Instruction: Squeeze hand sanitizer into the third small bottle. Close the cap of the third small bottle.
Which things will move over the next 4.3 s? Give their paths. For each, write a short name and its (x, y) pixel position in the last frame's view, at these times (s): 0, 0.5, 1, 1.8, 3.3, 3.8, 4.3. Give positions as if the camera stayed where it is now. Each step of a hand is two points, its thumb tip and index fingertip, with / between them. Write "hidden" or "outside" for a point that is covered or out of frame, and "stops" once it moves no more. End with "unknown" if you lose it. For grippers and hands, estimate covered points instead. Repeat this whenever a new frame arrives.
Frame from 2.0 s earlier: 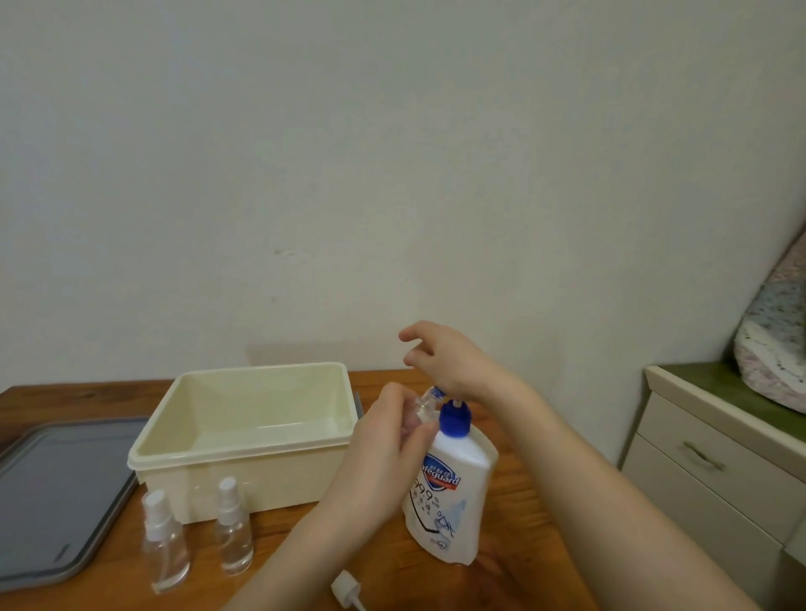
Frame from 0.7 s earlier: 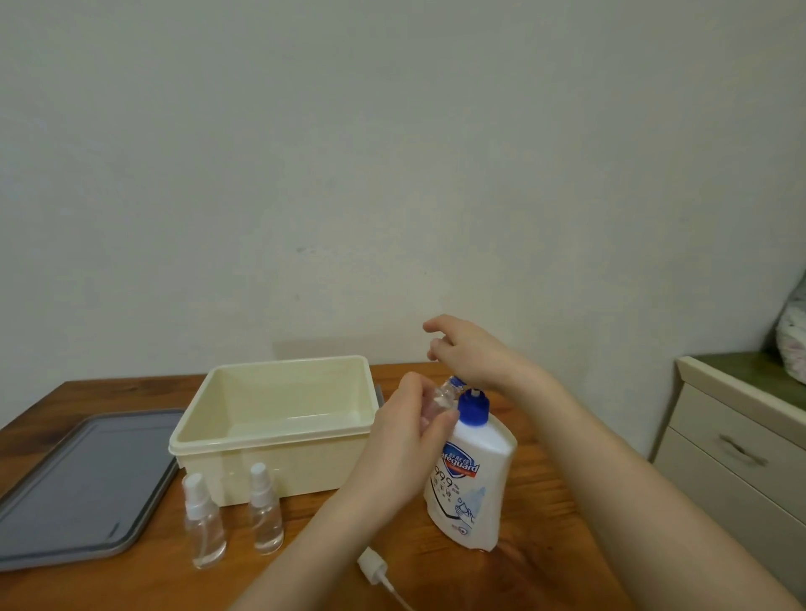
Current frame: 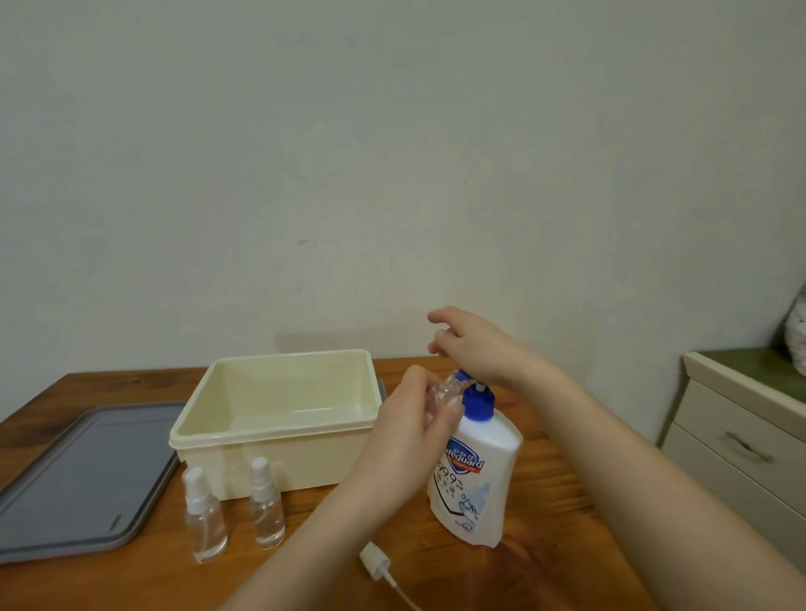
small clear bottle: (440, 398) (436, 411) (437, 412) (356, 380) (206, 389) (204, 381) (211, 370)
white spray cap with tube: (375, 562) (375, 562) (375, 562) (375, 562) (149, 58) (119, 156) (150, 290)
left hand: (458, 392)/(448, 384) (459, 402)/(447, 392) (465, 406)/(456, 389) (379, 374)/(360, 359) (244, 385)/(214, 369) (243, 373)/(211, 355) (248, 360)/(222, 346)
right hand: (440, 329)/(425, 312) (439, 336)/(426, 325) (442, 334)/(427, 329) (418, 279)/(415, 298) (167, 65)/(196, 93) (150, 164)/(169, 184) (173, 296)/(203, 300)

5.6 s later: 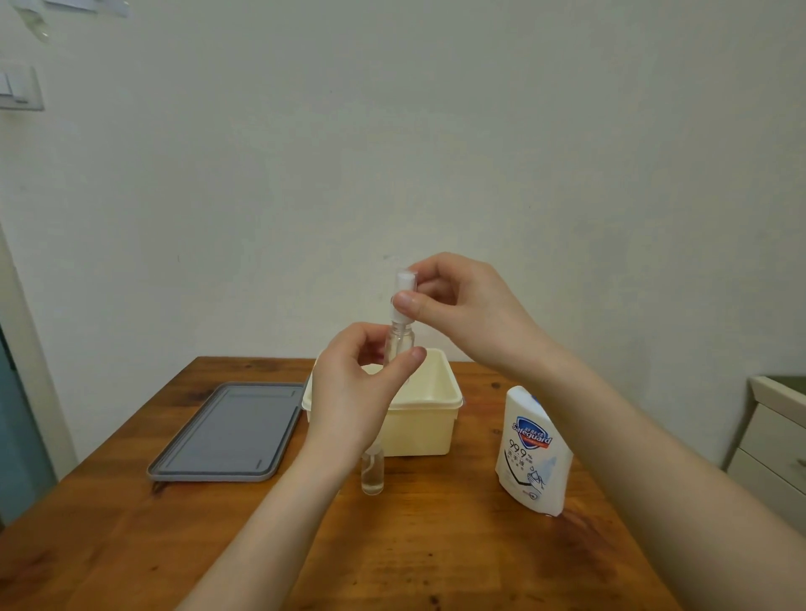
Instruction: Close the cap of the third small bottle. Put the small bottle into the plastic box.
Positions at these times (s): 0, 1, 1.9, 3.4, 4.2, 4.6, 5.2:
small clear bottle: (399, 348) (399, 351) (403, 352) (403, 342) (411, 376) (419, 385) (424, 387)
white spray cap with tube: (404, 295) (402, 303) (406, 306) (405, 302) (412, 352) (418, 363) (426, 369)
left hand: (424, 343)/(408, 332) (422, 341)/(405, 339) (422, 343)/(405, 342) (417, 331)/(410, 299) (412, 364)/(412, 358) (418, 377)/(417, 368) (427, 378)/(423, 371)
right hand: (391, 293)/(396, 282) (371, 313)/(392, 286) (377, 319)/(388, 293) (432, 292)/(426, 271) (399, 401)/(390, 394) stops

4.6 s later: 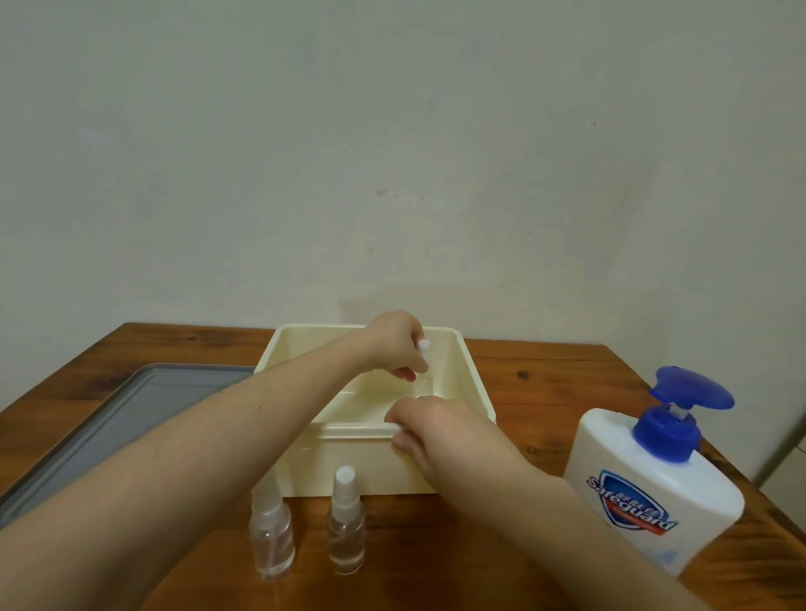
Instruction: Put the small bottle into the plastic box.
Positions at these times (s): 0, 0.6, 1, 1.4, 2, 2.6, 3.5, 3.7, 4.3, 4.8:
small clear spray bottle: (270, 529) (270, 529) (270, 529) (272, 527) (388, 318) (407, 364) (407, 370) stops
small clear spray bottle: (345, 522) (345, 522) (345, 522) (345, 522) (345, 522) (345, 522) (349, 517) (350, 495) (367, 362) (381, 370)
left hand: (421, 369)/(421, 356) (434, 370)/(429, 358) (400, 321)/(394, 320) (286, 520)/(284, 495) (386, 298)/(383, 292) (413, 355)/(409, 344) (385, 498)/(376, 450) (371, 450)/(367, 416) (380, 345)/(372, 327) (391, 353)/(384, 334)

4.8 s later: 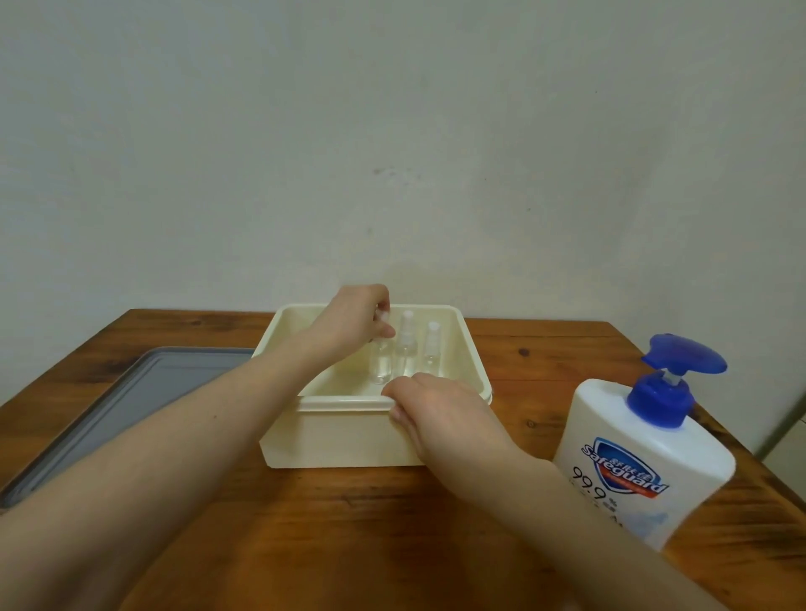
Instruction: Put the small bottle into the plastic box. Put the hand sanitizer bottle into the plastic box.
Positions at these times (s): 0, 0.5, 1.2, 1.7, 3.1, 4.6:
white sanitizer pump bottle: (639, 459) (639, 459) (639, 459) (639, 459) (593, 198) (357, 385)
left hand: (391, 332)/(384, 313) (396, 335)/(381, 307) (376, 242)/(377, 238) (356, 377)/(366, 367) (421, 275)/(425, 249) (227, 368)/(226, 344)
right hand: (397, 391)/(378, 379) (396, 391)/(376, 374) (407, 392)/(388, 391) (459, 403)/(449, 358) (521, 195)/(577, 139) (372, 412)/(374, 391)

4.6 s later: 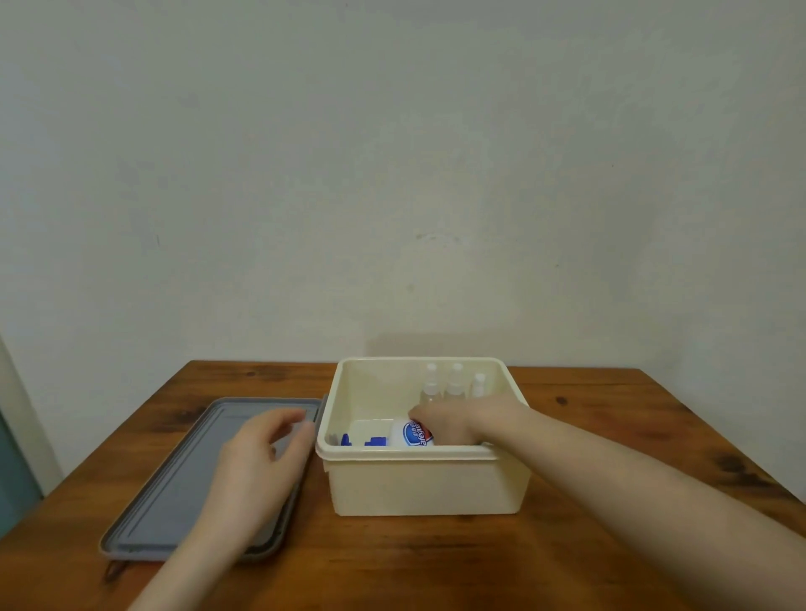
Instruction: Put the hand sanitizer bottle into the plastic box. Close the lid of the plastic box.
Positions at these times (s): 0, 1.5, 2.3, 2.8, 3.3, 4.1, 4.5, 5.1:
white sanitizer pump bottle: (413, 435) (435, 437) (435, 437) (435, 437) hidden hidden hidden hidden
gray plastic lid: (208, 472) (200, 431) (371, 266) (438, 350) (431, 393) (426, 403) stops
left hand: (308, 420)/(303, 398) (206, 439)/(192, 439) (251, 317)/(268, 321) (336, 360)/(341, 367) (338, 394)/(343, 397) (337, 406)/(339, 410) (411, 394)/(391, 353) (433, 413)/(418, 379)
right hand: (426, 461)/(425, 440) (245, 470)/(242, 451) (489, 259)/(488, 264) (542, 355)/(540, 379) (527, 396)/(526, 424) (523, 403)/(525, 383) (525, 404)/(512, 414) (434, 376)/(424, 360)

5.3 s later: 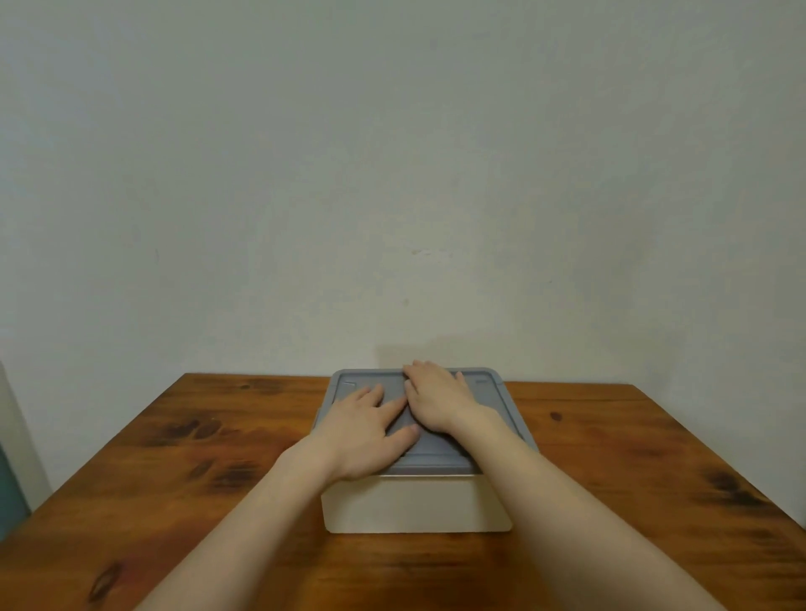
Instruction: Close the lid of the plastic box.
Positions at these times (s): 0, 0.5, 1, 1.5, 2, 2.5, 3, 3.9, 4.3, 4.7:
left hand: (418, 424)/(411, 391) (323, 410)/(340, 411) (335, 409)/(323, 410) (336, 412)/(333, 427) (354, 407)/(327, 409) (352, 401)/(337, 404) (405, 405)/(396, 417) (471, 384)/(469, 378) (496, 394)/(478, 381) (517, 406)/(481, 380)
right hand: (407, 379)/(403, 370) (405, 378)/(404, 370) (366, 403)/(374, 385) (368, 402)/(375, 385) (369, 401)/(376, 385) (374, 401)/(376, 386) (461, 375)/(469, 378) (474, 378)/(479, 362) (523, 379)/(508, 387) (530, 424)/(509, 433)

